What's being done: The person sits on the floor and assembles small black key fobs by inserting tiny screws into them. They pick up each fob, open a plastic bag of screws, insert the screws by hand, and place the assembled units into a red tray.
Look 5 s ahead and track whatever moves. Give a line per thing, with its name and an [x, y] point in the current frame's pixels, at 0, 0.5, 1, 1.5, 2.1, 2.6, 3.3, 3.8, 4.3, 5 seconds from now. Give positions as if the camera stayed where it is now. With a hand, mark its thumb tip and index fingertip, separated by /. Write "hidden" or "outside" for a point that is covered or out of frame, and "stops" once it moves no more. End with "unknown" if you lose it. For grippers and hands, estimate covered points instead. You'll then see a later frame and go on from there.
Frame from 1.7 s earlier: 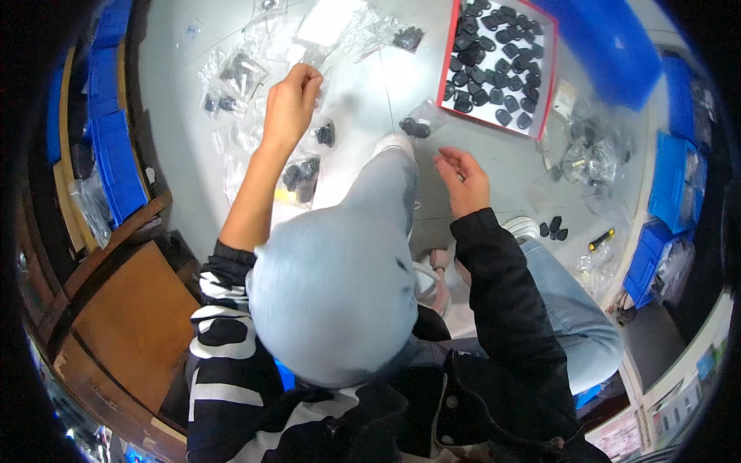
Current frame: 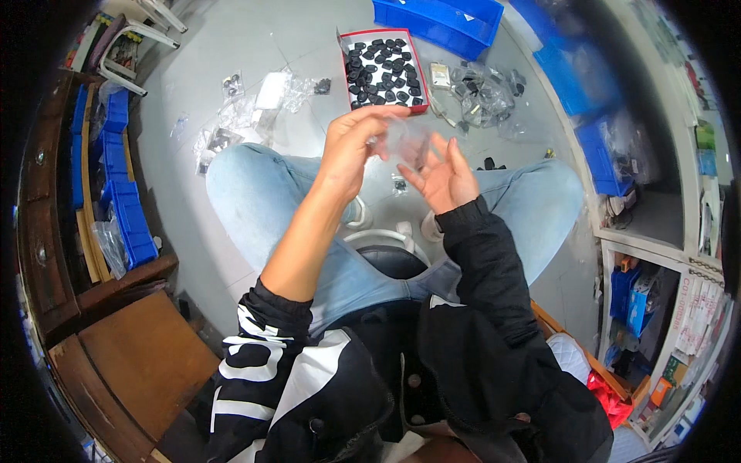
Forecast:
clear zip bag of tiny black screws: [404, 141] [393, 152] [397, 157] [398, 159] [421, 165] [445, 160] [443, 160] [443, 162] [387, 154] [387, 128]
handful of tiny black screws: hidden hidden hidden hidden hidden [382, 199] [366, 192] [366, 206] [355, 186] [336, 150]
left hand: [381, 124]/[400, 112] [308, 120]/[357, 113] [308, 132]/[356, 121] [320, 132]/[353, 127] [344, 145]/[386, 126] [351, 146]/[398, 115] [336, 147]/[383, 104] [357, 165]/[392, 145] [342, 158]/[367, 144] [323, 135]/[345, 124]
right hand: [455, 137]/[422, 131] [442, 163]/[442, 125] [446, 164]/[449, 130] [459, 164]/[444, 138] [485, 157]/[480, 116] [494, 154]/[489, 122] [451, 169]/[430, 155] [441, 160]/[432, 154] [401, 151]/[388, 142] [391, 133]/[390, 132]

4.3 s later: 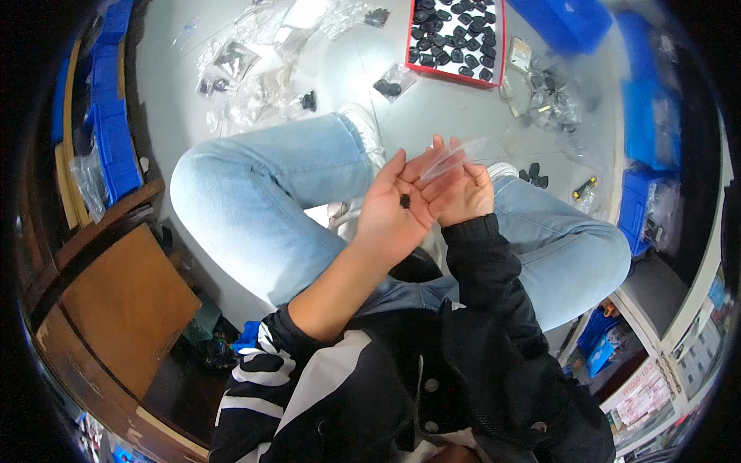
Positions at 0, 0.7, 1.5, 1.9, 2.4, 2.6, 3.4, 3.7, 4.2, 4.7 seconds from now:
clear zip bag of tiny black screws: [454, 160] [446, 101] [448, 92] stops
labeled zip bag of black key fob shells: [394, 82] [394, 82] [389, 86] [425, 79] [563, 262] [538, 330] [501, 285] [523, 326] [497, 386] [476, 369]
handful of tiny black screws: [405, 201] [388, 133] [390, 127] hidden hidden hidden hidden [418, 254] [403, 296] [402, 277]
left hand: [396, 153]/[438, 148] [373, 100]/[411, 99] [371, 104]/[407, 96] [375, 85]/[406, 83] [508, 172]/[511, 157] [522, 211]/[514, 188] [482, 213]/[487, 209] [425, 190]/[500, 213] [358, 222]/[510, 233] [420, 213]/[492, 249]
right hand: [470, 160]/[455, 136] [448, 105]/[447, 101] [399, 90]/[409, 92] [442, 101]/[448, 97] [563, 204]/[565, 190] [560, 243]/[560, 225] [515, 230]/[530, 205] [549, 246]/[564, 214] [555, 287]/[582, 261] [528, 265]/[543, 248]

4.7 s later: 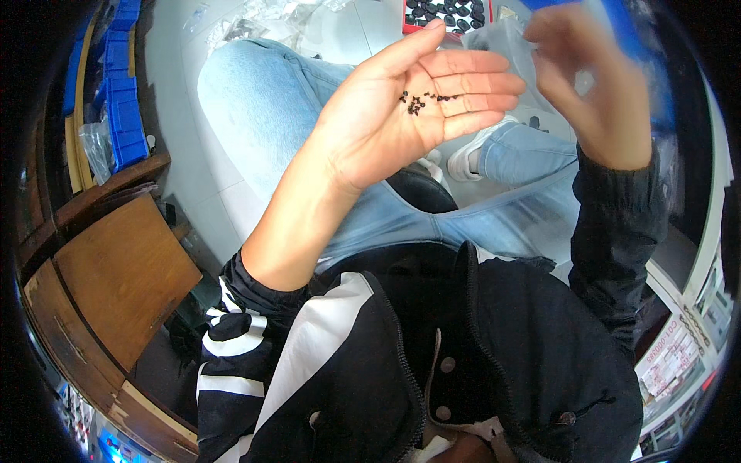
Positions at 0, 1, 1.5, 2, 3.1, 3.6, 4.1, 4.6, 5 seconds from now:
labeled zip bag of black key fob shells: [509, 52] [496, 57] [509, 21] [493, 13] [485, 60] [494, 79] [546, 37] outside [568, 7]
handful of tiny black screws: [417, 103] [422, 100] [413, 79] [422, 88] hidden hidden hidden hidden hidden
left hand: [424, 21]/[496, 66] [469, 50]/[511, 88] [433, 1]/[505, 7] [448, 15]/[513, 30] [476, 95]/[467, 136] [456, 90]/[448, 128] [414, 8]/[446, 45] [522, 50]/[517, 56] [532, 59]/[527, 61]
right hand: [530, 61]/[534, 39] [508, 69]/[512, 36] [492, 109]/[489, 82] [454, 107]/[453, 87] [507, 106]/[510, 95] [520, 108]/[528, 70] [576, 54]/[531, 23] [609, 35]/outside [593, 31]/outside

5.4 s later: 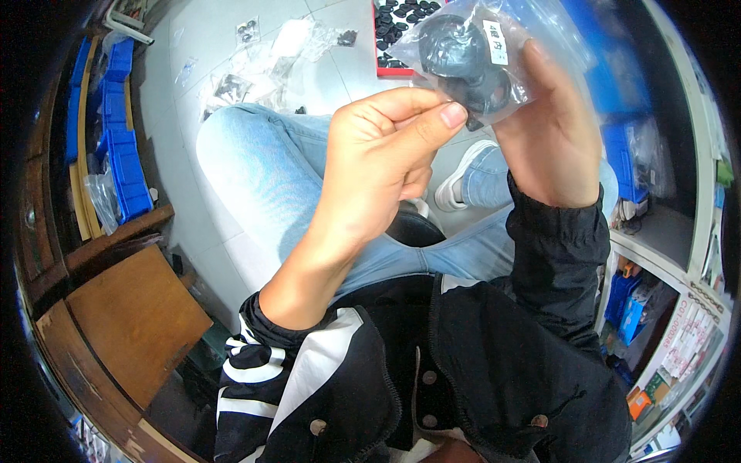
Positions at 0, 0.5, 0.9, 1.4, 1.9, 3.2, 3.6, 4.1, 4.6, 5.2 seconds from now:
labeled zip bag of black key fob shells: [475, 58] [480, 57] [491, 47] [490, 52] [495, 20] [483, 2] [486, 8] stops
left hand: [458, 110]/[467, 111] [416, 101]/[399, 50] [416, 80]/[383, 13] [474, 78]/[464, 50] [443, 33]/[440, 26] [490, 76]/[489, 60] [444, 35]/[458, 61] [452, 41]/[464, 65] [464, 78]/[461, 66] [455, 67]/[464, 67]
right hand: [539, 48]/[489, 19] [543, 32]/[472, 4] [572, 26]/outside [561, 4]/outside [521, 63]/[508, 33] [531, 60]/[510, 24] [536, 53]/[517, 29] [539, 63]/[515, 28] [535, 74]/[523, 31] [549, 73]/[539, 31]

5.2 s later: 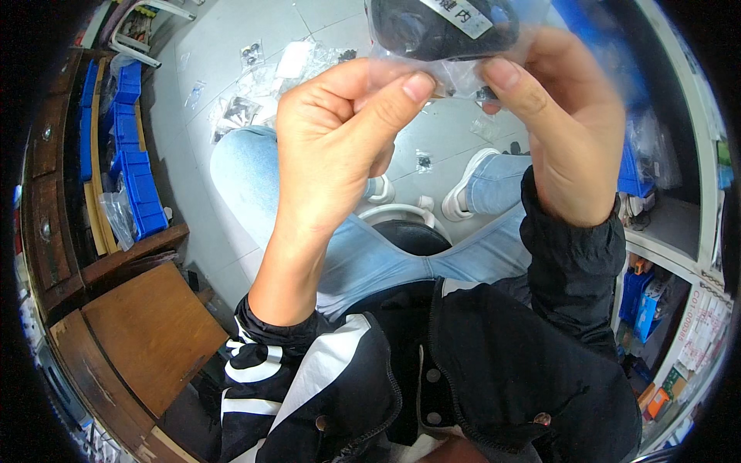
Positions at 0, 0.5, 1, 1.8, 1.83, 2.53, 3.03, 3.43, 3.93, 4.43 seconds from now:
labeled zip bag of black key fob shells: [446, 29] [447, 36] [443, 38] [437, 39] [436, 40] [456, 44] [450, 40] [452, 38] [464, 38] [461, 34]
left hand: [421, 86]/[432, 84] [437, 102]/[441, 88] [440, 111]/[444, 90] [430, 88]/[437, 96] [430, 87]/[437, 94] [421, 59]/[418, 86] [403, 42]/[392, 100] [408, 36]/[396, 97] [417, 39]/[399, 101] [393, 23]/[392, 78]
right hand: [506, 78]/[498, 40] [516, 92]/[512, 34] [507, 89]/[508, 37] [509, 92]/[502, 36] [510, 92]/[502, 34] [506, 119]/[509, 33] [506, 112]/[503, 16] [504, 111]/[503, 28] [528, 105]/[507, 36] [546, 76]/[519, 35]

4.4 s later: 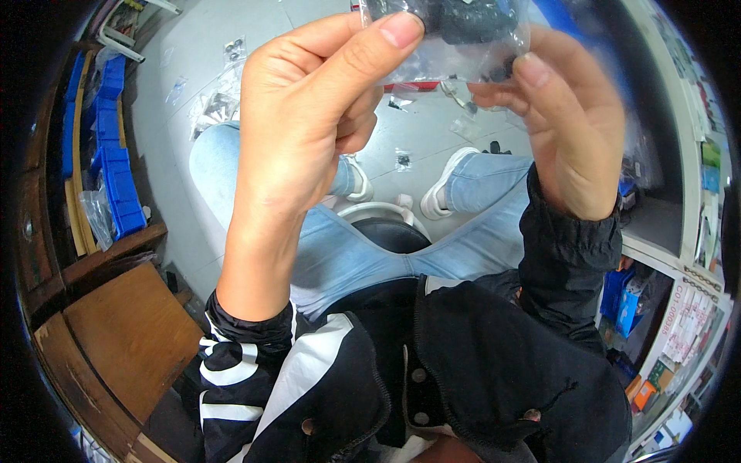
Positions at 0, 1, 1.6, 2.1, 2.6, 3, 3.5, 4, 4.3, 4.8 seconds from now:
labeled zip bag of black key fob shells: [452, 25] [519, 32] [521, 27] [534, 31] [528, 35] [552, 37] [510, 40] [463, 37] [457, 39] [458, 31]
handful of tiny black screws: hidden hidden [370, 110] [403, 113] [405, 114] [400, 117] [395, 122] [393, 125] [393, 117] [396, 117]
left hand: [386, 11]/[380, 66] [442, 43]/[448, 47] [362, 13]/[454, 25] [361, 36]/[427, 30] [367, 33]/[429, 29] [367, 31]/[428, 26] [365, 35]/[423, 29] [370, 37]/[425, 31] stops
right hand: [534, 70]/[508, 31] [565, 19]/[557, 13] [571, 11]/[567, 3] [592, 67]/[582, 37] [582, 78]/[574, 42] [613, 95]/[604, 61] [562, 83]/[558, 48] [529, 49]/[521, 16] [499, 33]/[492, 17] [427, 129]/[429, 110]

